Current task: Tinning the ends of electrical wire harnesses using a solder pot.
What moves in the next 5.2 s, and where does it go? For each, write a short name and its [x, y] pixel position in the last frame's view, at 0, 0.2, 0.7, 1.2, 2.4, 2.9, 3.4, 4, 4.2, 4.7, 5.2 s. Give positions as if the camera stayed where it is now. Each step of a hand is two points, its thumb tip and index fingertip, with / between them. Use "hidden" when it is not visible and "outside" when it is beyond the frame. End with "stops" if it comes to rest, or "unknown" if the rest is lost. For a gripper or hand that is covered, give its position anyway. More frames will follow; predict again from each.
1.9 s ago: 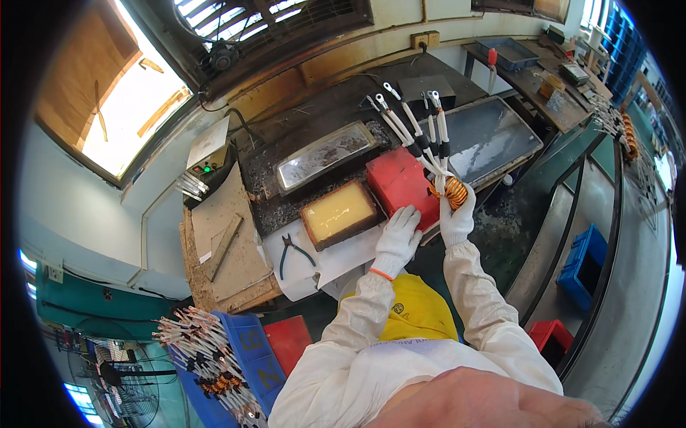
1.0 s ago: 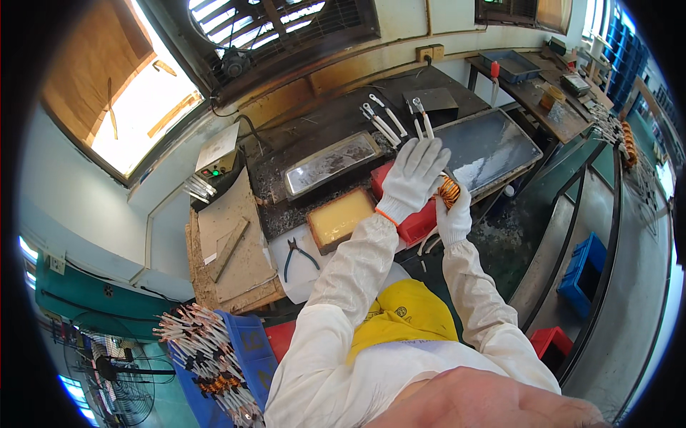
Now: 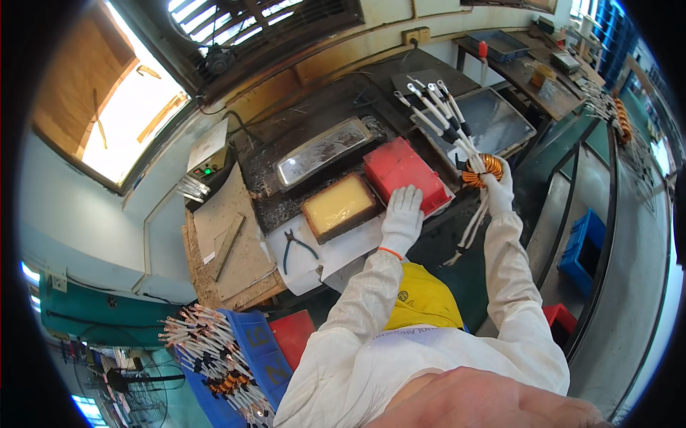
copper coil harness with white leads: [483, 170] [509, 176] [527, 177] [525, 164] [581, 142] [633, 239] [627, 258] [629, 235] [630, 223] [629, 188] [631, 167]
right hand: [485, 176]/[491, 158] [511, 180]/[513, 162] [530, 176]/[538, 163] [527, 160]/[533, 149] [585, 145]/[581, 132] [635, 242]/[639, 233] [620, 265]/[636, 251] [619, 232]/[637, 228] [621, 220]/[637, 216] [621, 188]/[635, 182] [623, 164]/[636, 160]

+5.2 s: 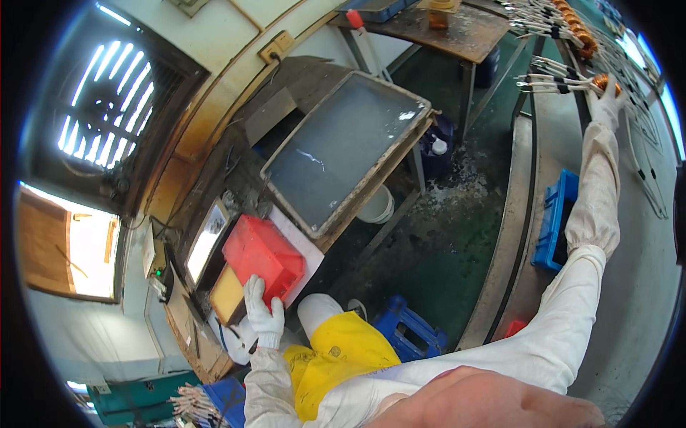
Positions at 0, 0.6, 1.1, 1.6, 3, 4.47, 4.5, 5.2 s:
copper coil harness with white leads: hidden hidden hidden hidden outside outside outside [255, 403]
left hand: [273, 302]/[261, 283] [276, 299]/[261, 282] [264, 327]/[247, 314] outside outside outside outside [244, 416]/[238, 413]
right hand: [591, 84]/[609, 72] [580, 89]/[593, 82] [573, 125]/[587, 126] [506, 138]/[521, 132] [444, 204]/[450, 191] [231, 411]/[204, 413] [233, 410]/[205, 412] [277, 400]/[253, 389]

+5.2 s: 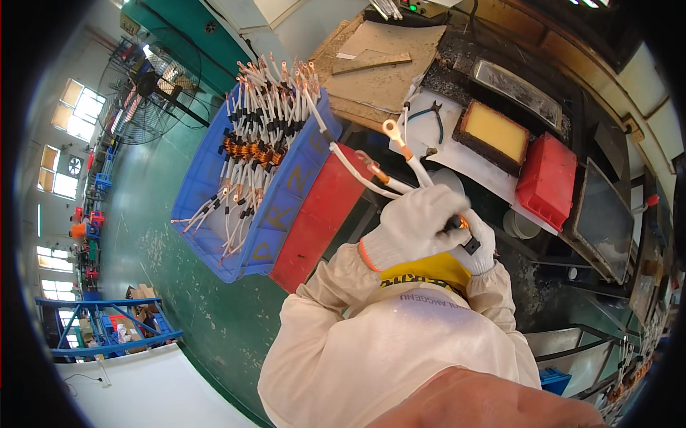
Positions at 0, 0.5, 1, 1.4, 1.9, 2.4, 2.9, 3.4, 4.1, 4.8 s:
copper coil harness with white leads: [459, 224] [439, 233] [425, 233] [443, 228] [486, 263] [502, 260] [486, 268] [482, 265] [485, 254] [483, 255]
left hand: [458, 226]/[455, 214] [368, 167]/[392, 152] [351, 158]/[379, 164] [336, 157]/[366, 148] [356, 145]/[377, 139] [304, 143]/[321, 144] [297, 141]/[318, 138] [358, 145]/[372, 151] [373, 160]/[391, 169] [393, 158]/[415, 167]
right hand: [444, 236]/[452, 205] [435, 256]/[440, 226] [417, 257]/[427, 228] [435, 254]/[440, 226] [478, 286]/[478, 265] [500, 275]/[504, 262] [481, 289]/[483, 275] [478, 287]/[482, 268] [479, 274]/[486, 251] [477, 274]/[485, 254]

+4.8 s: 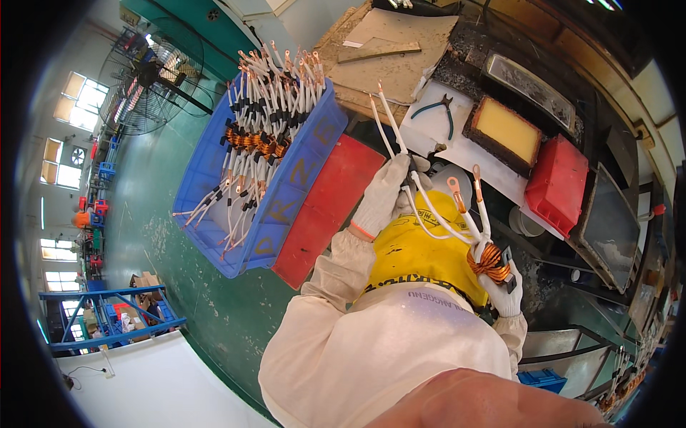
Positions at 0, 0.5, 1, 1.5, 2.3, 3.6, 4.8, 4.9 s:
copper coil harness with white leads: [488, 261] [471, 254] [473, 256] [475, 252] [504, 248] [569, 177] stops
left hand: [401, 157]/[423, 167] [419, 206]/[420, 218] [406, 202]/[408, 204] [413, 213]/[419, 216] [440, 194]/[445, 195] [518, 171]/[522, 183] [514, 163]/[517, 177] [515, 164]/[517, 177]
right hand: [481, 278]/[490, 258] [464, 272]/[478, 253] [465, 276]/[483, 256] [477, 269]/[493, 250] [498, 259]/[520, 225] [562, 186]/[567, 147] [560, 181]/[559, 142] [561, 182]/[563, 143]

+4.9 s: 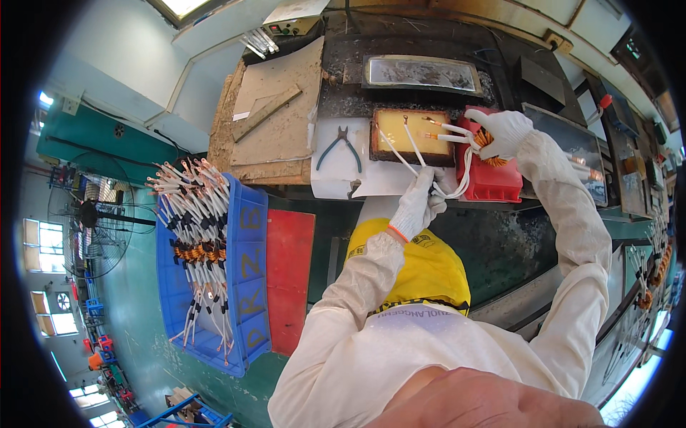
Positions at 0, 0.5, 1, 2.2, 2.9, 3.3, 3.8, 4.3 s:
copper coil harness with white leads: [490, 146] [496, 149] [495, 149] [499, 134] [483, 108] stops
left hand: [429, 168]/[437, 178] [427, 162]/[436, 172] [423, 162]/[435, 171] [410, 117]/[423, 124] [429, 105]/[435, 115] [422, 97]/[430, 108] [421, 91]/[428, 101] [419, 91]/[426, 101]
right hand: [486, 157]/[472, 115] [489, 156]/[488, 114] unknown

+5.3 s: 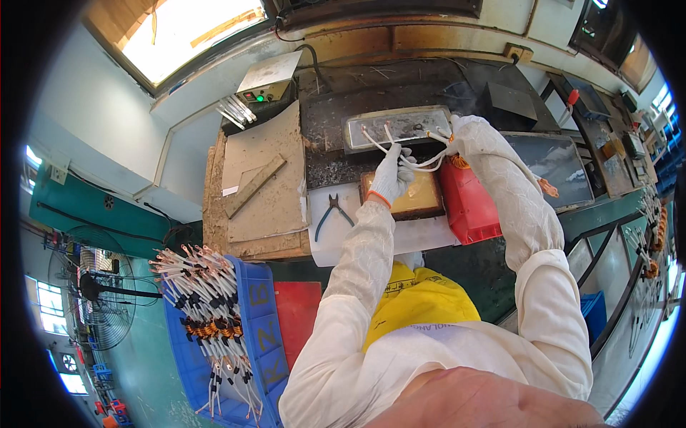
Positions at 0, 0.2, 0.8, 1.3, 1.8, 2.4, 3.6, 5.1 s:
copper coil harness with white leads: [458, 151] [458, 151] [459, 151] [458, 152] [459, 152] [460, 153] [460, 153] [486, 176]
left hand: [395, 144]/[405, 152] [395, 144]/[405, 152] [394, 146]/[404, 152] [394, 146]/[405, 152] [393, 146]/[404, 153] [394, 147]/[405, 154] [401, 154]/[412, 162] [416, 150]/[418, 155]

